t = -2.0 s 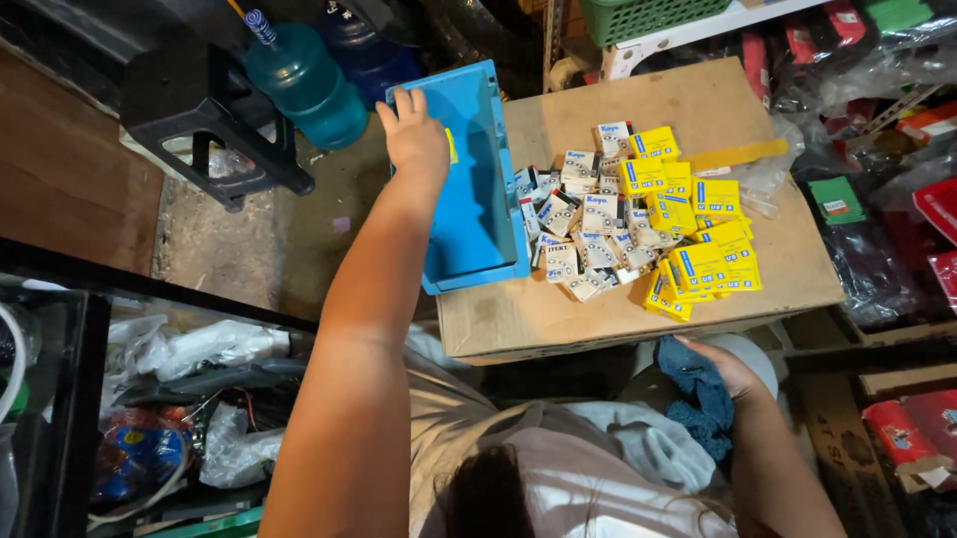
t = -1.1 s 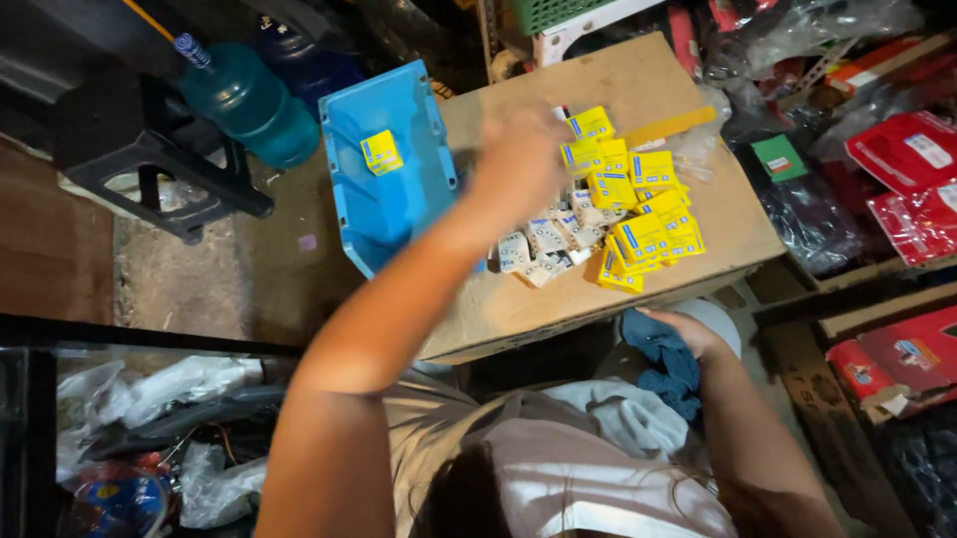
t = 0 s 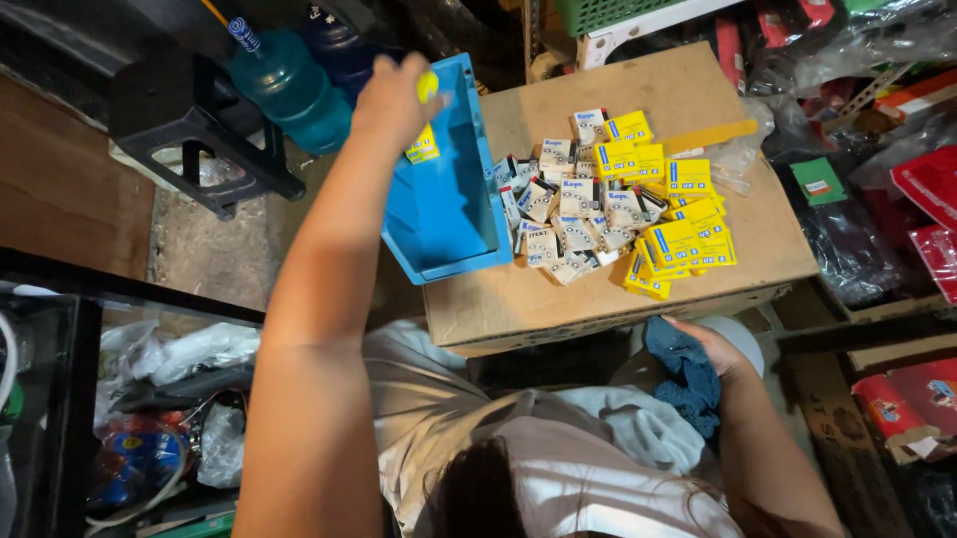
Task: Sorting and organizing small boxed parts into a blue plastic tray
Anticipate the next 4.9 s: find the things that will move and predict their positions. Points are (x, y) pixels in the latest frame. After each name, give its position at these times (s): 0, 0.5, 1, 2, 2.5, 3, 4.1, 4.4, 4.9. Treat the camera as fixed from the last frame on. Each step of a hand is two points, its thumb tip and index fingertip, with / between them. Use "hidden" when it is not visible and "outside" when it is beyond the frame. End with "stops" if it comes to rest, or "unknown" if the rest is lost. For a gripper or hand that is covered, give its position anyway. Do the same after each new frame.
small yellow box: (428, 87) (428, 116) (428, 143) (423, 138) stops
small yellow box: (616, 157) (616, 157) (616, 157) (616, 157) (616, 157) (621, 147) (415, 126) stops
left hand: (439, 98)/(420, 70) (430, 153)/(424, 127) (410, 124)/(406, 117) (402, 135)/(397, 125) (498, 106)/(509, 78) (609, 168)/(614, 130) (400, 138)/(398, 125) (515, 81)/(523, 57) (626, 142)/(613, 123)

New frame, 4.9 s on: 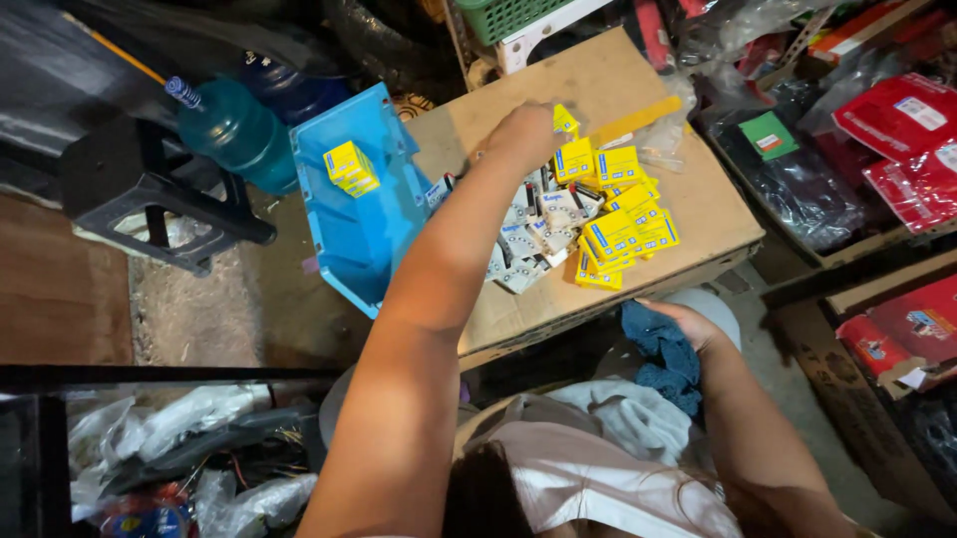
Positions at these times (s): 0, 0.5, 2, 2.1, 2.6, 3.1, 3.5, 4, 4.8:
small yellow box: (564, 120) (362, 52) (346, 149) (346, 147) (332, 150) stops
small yellow box: (618, 164) (618, 164) (618, 164) (618, 164) (618, 164) (593, 132) (374, 167) hidden hidden
left hand: (561, 135)/(547, 118) (372, 83)/(352, 39) (354, 167)/(342, 134) (355, 163)/(340, 131) (569, 155)/(569, 130) (582, 160)/(588, 107) (368, 191)/(365, 149) (371, 195)/(382, 190) (363, 192)/(367, 192)

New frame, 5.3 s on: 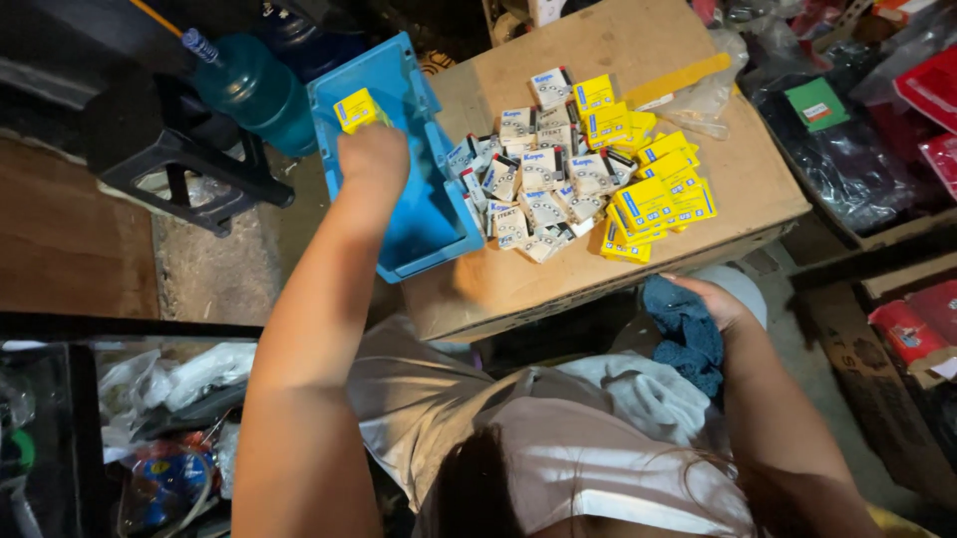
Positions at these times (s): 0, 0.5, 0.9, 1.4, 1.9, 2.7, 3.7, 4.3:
small yellow box: (643, 205) (649, 204) (654, 204) (555, 173) (402, 162) (400, 155) (377, 160) (377, 160)
small yellow box: hidden hidden hidden (652, 212) (652, 212) (652, 212) (599, 218) (433, 195)
left hand: (381, 145)/(388, 149) (684, 259)/(701, 210) (640, 241)/(672, 195) (558, 211)/(556, 143) (393, 172)/(383, 146) (381, 153)/(388, 143) (597, 247)/(596, 192) (440, 207)/(416, 181)

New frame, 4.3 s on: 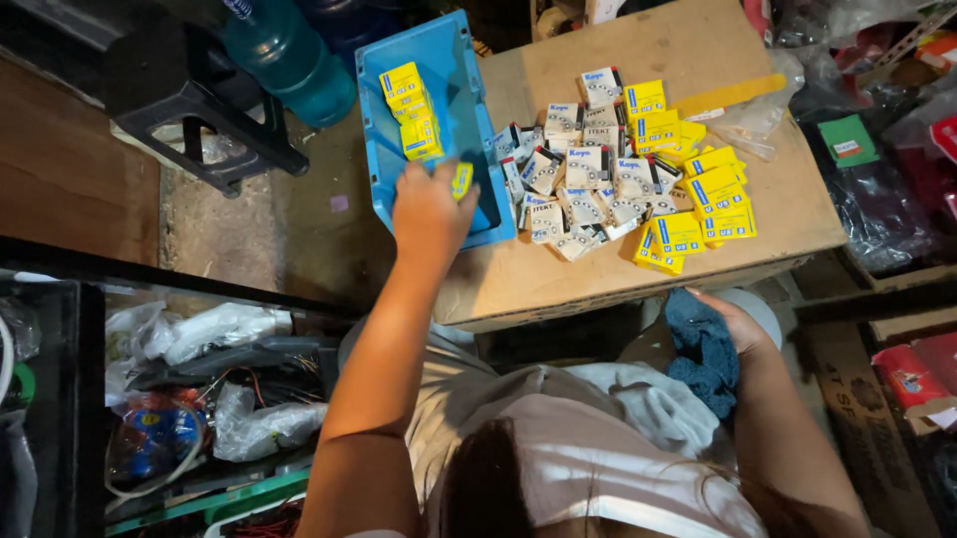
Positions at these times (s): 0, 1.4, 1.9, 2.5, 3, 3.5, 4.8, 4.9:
small yellow box: (462, 181) (475, 160) hidden hidden (419, 133) (419, 133) hidden hidden
small yellow box: hidden (467, 206) (467, 206) (467, 206) (473, 203) (464, 195) (436, 130) (437, 129)
left hand: (475, 192)/(455, 163) (468, 179)/(463, 144) (422, 140)/(432, 123) (421, 140)/(426, 129) (468, 215)/(476, 188) (469, 211)/(457, 167) (410, 131)/(419, 118) (407, 130)/(417, 116)

